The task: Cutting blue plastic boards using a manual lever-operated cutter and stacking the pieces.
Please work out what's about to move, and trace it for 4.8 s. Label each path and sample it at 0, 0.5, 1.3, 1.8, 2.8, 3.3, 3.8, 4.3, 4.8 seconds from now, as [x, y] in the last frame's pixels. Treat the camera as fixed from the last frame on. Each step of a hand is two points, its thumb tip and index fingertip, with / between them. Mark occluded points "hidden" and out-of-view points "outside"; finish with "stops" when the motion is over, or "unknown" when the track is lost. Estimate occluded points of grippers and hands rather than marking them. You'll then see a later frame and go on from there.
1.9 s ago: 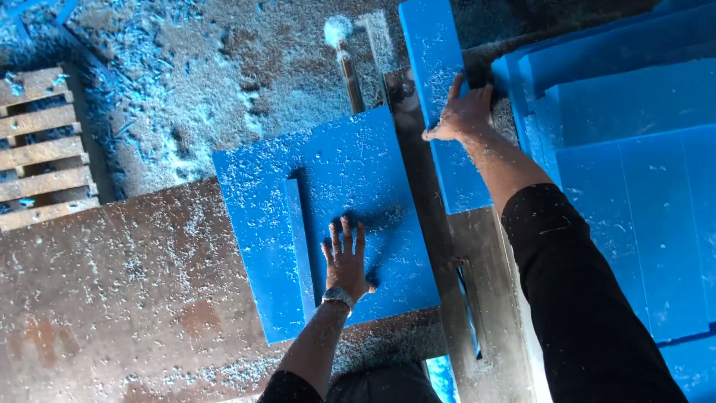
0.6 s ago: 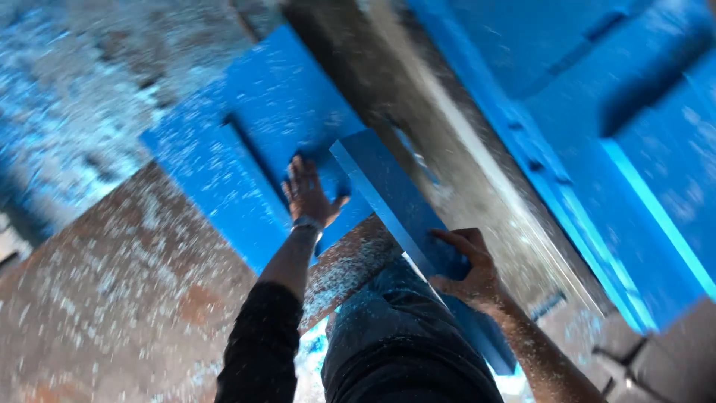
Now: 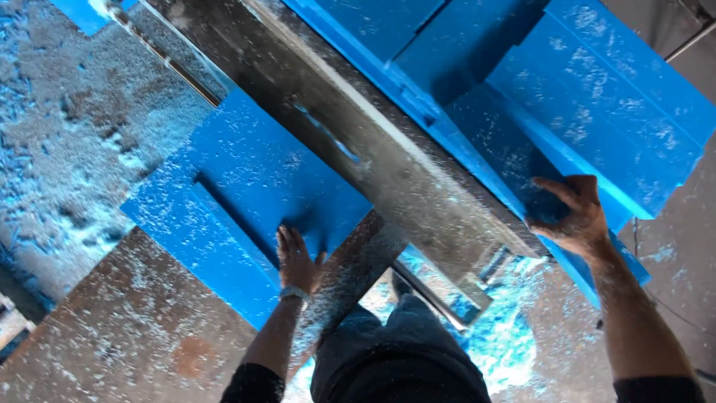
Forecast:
cut blue plastic plank: [539, 190] [501, 130] [436, 55] stops
large blue plastic board: [246, 208] [249, 212] [233, 211] [241, 202] [237, 218] [246, 208] [269, 192] [277, 163] [278, 159]
rusty metal sliding table: [140, 336] [147, 351] [133, 375] [137, 356] [153, 357] stops
left hand: [324, 252]/[292, 230] [321, 255]/[288, 234] [310, 259]/[285, 244] [315, 240]/[289, 213] [282, 249]/[284, 251] [220, 269]/[209, 271] [244, 246]/[229, 248] [255, 223]/[238, 225] [264, 215]/[248, 222]
right hand: [530, 222]/[537, 185] [498, 165]/[517, 133] [337, 221]/[346, 199] [322, 138]/[331, 116] [417, 235]/[427, 241] [369, 226]/[386, 207] [398, 208]/[416, 202] [415, 179]/[426, 182] [379, 183]/[395, 182]

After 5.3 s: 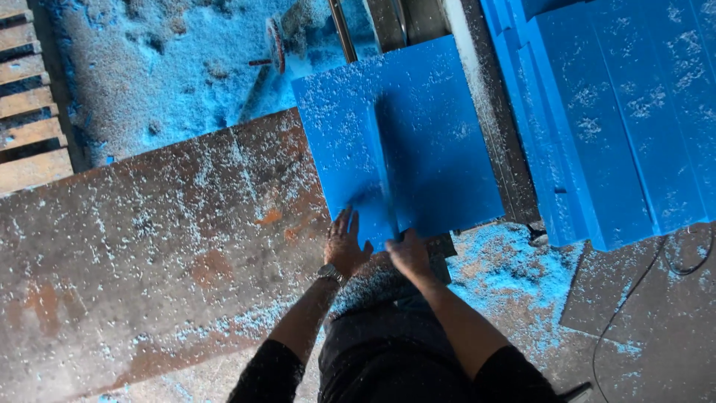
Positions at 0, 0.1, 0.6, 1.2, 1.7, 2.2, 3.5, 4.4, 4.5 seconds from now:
large blue plastic board: [398, 146] [396, 150] [390, 164] [391, 171] [392, 167] [390, 164] [386, 151] stops
thin blue push stick: [384, 174] [394, 186] [521, 304] [545, 326] [538, 313] [526, 308] [529, 301] [537, 296] [537, 294]
rusty metal sliding table: [162, 246] [162, 246] [162, 246] [162, 246] [162, 246] [158, 262] [153, 256] [172, 247] [170, 247]
left hand: [369, 242]/[358, 210] [379, 258]/[369, 219] [379, 252]/[366, 216] [381, 255]/[363, 220] [382, 253]/[364, 219] [378, 251]/[363, 219] [374, 241]/[359, 207] stops
right hand: [385, 245]/[398, 240] [406, 250]/[409, 248] [517, 349]/[521, 355] [536, 358]/[546, 366] [534, 355]/[543, 363] [525, 351]/[535, 360] [524, 342]/[534, 351] [531, 333]/[542, 342] [532, 332]/[542, 340]

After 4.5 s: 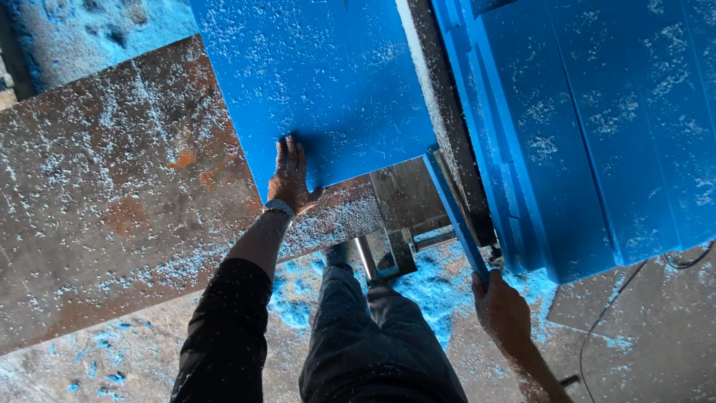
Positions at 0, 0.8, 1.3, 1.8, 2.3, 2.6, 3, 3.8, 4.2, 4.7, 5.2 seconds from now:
large blue plastic board: [313, 76] [318, 81] [317, 71] [314, 75] [289, 77] [290, 72] [285, 43] [271, 26] [250, 34] [244, 36] [252, 35]
thin blue push stick: [456, 219] [455, 213] [452, 220] [451, 220] [447, 208] [447, 173] [406, 87] [390, 67] [368, 57] [250, 48] [250, 48]
cut blue plastic plank: hidden hidden hidden hidden [383, 69] [380, 31] outside outside outside outside outside
rusty metal sliding table: [106, 190] [100, 197] [91, 193] [91, 199] [84, 208] [87, 195] [63, 167] [44, 144] stops
left hand: [321, 186]/[298, 145] [321, 183]/[297, 139] [318, 182]/[293, 140] [316, 191]/[294, 144] [320, 189]/[295, 145] [317, 180]/[289, 140] [313, 166]/[283, 122] outside [244, 2]/outside [254, 110]/[221, 36] [256, 117]/[221, 46]
right hand: [474, 281]/[486, 290] [474, 271]/[487, 278] [469, 281]/[482, 278] [462, 286]/[478, 290] [455, 270]/[469, 278] [454, 227]/[471, 240] [415, 143]/[436, 162] [413, 103]/[429, 113] [393, 94]/[410, 110] [267, 60]/[283, 37] outside

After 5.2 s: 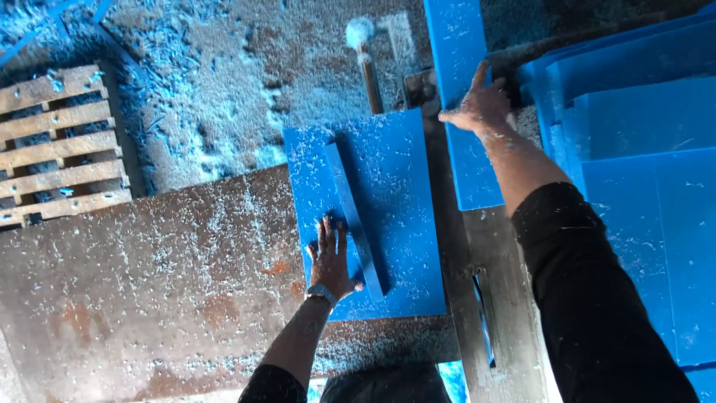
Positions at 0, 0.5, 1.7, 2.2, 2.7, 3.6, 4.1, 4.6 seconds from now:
large blue plastic board: [367, 215] [375, 228] [352, 217] [373, 218] [360, 211] [376, 218] stops
cut blue plastic plank: [465, 98] [423, 234] outside outside outside outside stops
rusty metal sliding table: [168, 285] [168, 285] [195, 264] [241, 254] [247, 233] [173, 296] [170, 283] [195, 258]
left hand: [359, 290]/[339, 227] [348, 203]/[337, 172] [342, 195]/[325, 164] [369, 309]/[344, 277] [360, 306]/[334, 275] [369, 318]/[347, 282] stops
right hand: [438, 117]/[486, 67] [429, 235]/[451, 185] [488, 377]/[534, 343] outside outside [492, 340]/[505, 320] [427, 317]/[449, 292] [460, 238]/[476, 231]

